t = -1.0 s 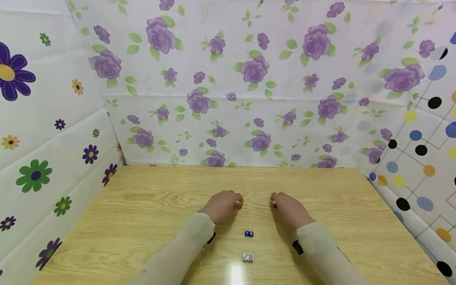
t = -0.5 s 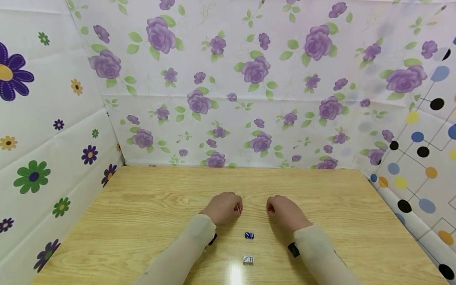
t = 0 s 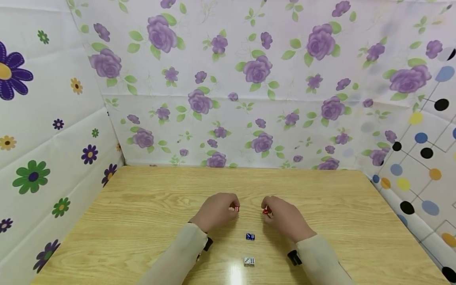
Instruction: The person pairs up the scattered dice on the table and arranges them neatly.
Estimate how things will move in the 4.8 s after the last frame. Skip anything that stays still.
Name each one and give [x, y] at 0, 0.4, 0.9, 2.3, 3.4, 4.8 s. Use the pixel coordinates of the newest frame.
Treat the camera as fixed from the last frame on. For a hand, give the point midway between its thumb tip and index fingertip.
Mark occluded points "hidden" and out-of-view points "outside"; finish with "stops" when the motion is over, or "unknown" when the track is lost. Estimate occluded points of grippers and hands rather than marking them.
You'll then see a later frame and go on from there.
left hand: [235, 209] [233, 206] [233, 207] [229, 209] [226, 211] [238, 214]

